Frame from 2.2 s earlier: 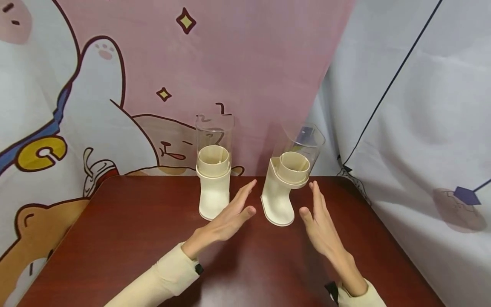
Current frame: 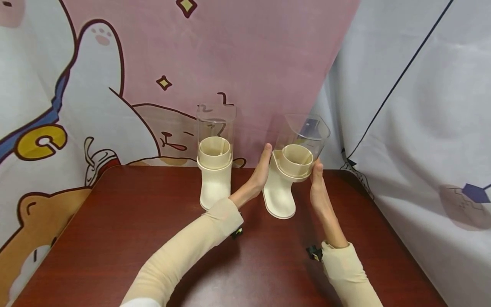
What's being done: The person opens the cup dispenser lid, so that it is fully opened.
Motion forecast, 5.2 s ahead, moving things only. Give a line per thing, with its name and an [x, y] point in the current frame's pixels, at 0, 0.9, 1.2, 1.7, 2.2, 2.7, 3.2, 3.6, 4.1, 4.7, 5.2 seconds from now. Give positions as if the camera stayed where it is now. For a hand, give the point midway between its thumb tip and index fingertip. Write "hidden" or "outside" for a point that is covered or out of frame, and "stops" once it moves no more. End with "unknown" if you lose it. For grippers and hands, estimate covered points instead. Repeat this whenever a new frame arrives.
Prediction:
cream cup dispenser stand: [284, 180] [287, 179] [287, 179] [286, 180] [287, 183] [286, 184] [286, 184] [284, 183] [282, 183] [281, 186] [275, 196]
clear plastic dispenser cover: [302, 144] [302, 143] [303, 143] [302, 143] [304, 147] [304, 147] [306, 148] [302, 148] [299, 148] [299, 151] [294, 160]
left hand: [273, 143] [280, 147] [279, 148] [277, 150] [277, 156] [276, 145] [288, 152] [287, 160] [288, 142] [289, 148] [283, 158]
right hand: [326, 157] [324, 156] [323, 157] [322, 157] [325, 155] [332, 161] [327, 160] [320, 155] [328, 136] [317, 141] [312, 150]

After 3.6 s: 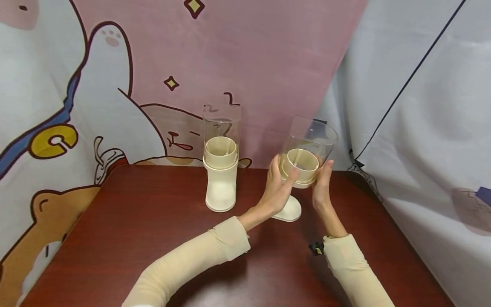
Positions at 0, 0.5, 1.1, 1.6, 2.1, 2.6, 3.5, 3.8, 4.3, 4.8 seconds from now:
cream cup dispenser stand: [290, 183] [287, 183] [287, 187] [281, 197] [272, 209] [262, 219] stops
clear plastic dispenser cover: [308, 148] [306, 148] [305, 152] [300, 160] [289, 171] [275, 179] stops
left hand: [293, 160] [294, 142] [295, 148] [289, 158] [274, 172] [260, 183] [260, 208] stops
right hand: [327, 156] [335, 136] [324, 141] [319, 151] [308, 163] [295, 172] stops

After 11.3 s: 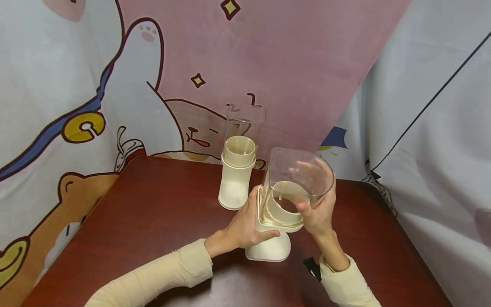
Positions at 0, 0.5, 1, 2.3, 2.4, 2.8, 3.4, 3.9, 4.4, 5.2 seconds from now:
clear plastic dispenser cover: [298, 182] [337, 171] [365, 176] [355, 194] [354, 193] [353, 188] stops
right hand: [314, 180] [368, 168] [393, 167] [371, 186] [369, 186] [369, 186] [370, 189] [382, 181] [355, 172] [302, 188]

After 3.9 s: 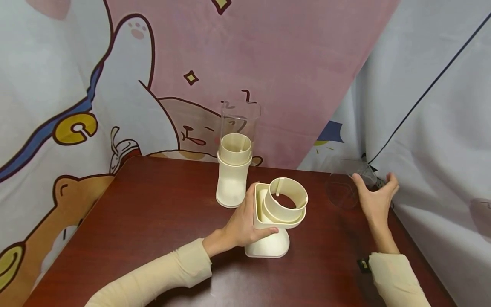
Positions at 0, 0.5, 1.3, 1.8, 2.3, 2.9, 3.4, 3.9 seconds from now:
left hand: [275, 208] [276, 207] [275, 207] [276, 207] [278, 207] [269, 202] [277, 211] [268, 190]
right hand: [379, 174] [351, 166] [299, 184] unknown

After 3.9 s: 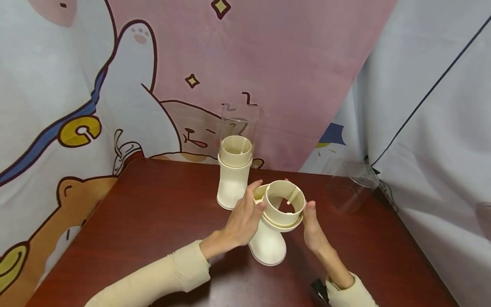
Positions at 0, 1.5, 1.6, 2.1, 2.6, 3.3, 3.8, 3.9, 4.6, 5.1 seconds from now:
cream cup dispenser stand: [274, 223] [289, 211] [291, 208] [302, 200] [310, 190] [315, 180] [315, 181] [315, 181] [315, 180] [312, 179]
left hand: [267, 192] [294, 174] [297, 172] [309, 165] [318, 158] [323, 150] [323, 152] [323, 151] [319, 149] [302, 152]
right hand: [308, 194] [319, 179] [322, 177] [332, 170] [339, 165] [342, 157] [342, 157] [342, 157] [345, 157] [352, 164]

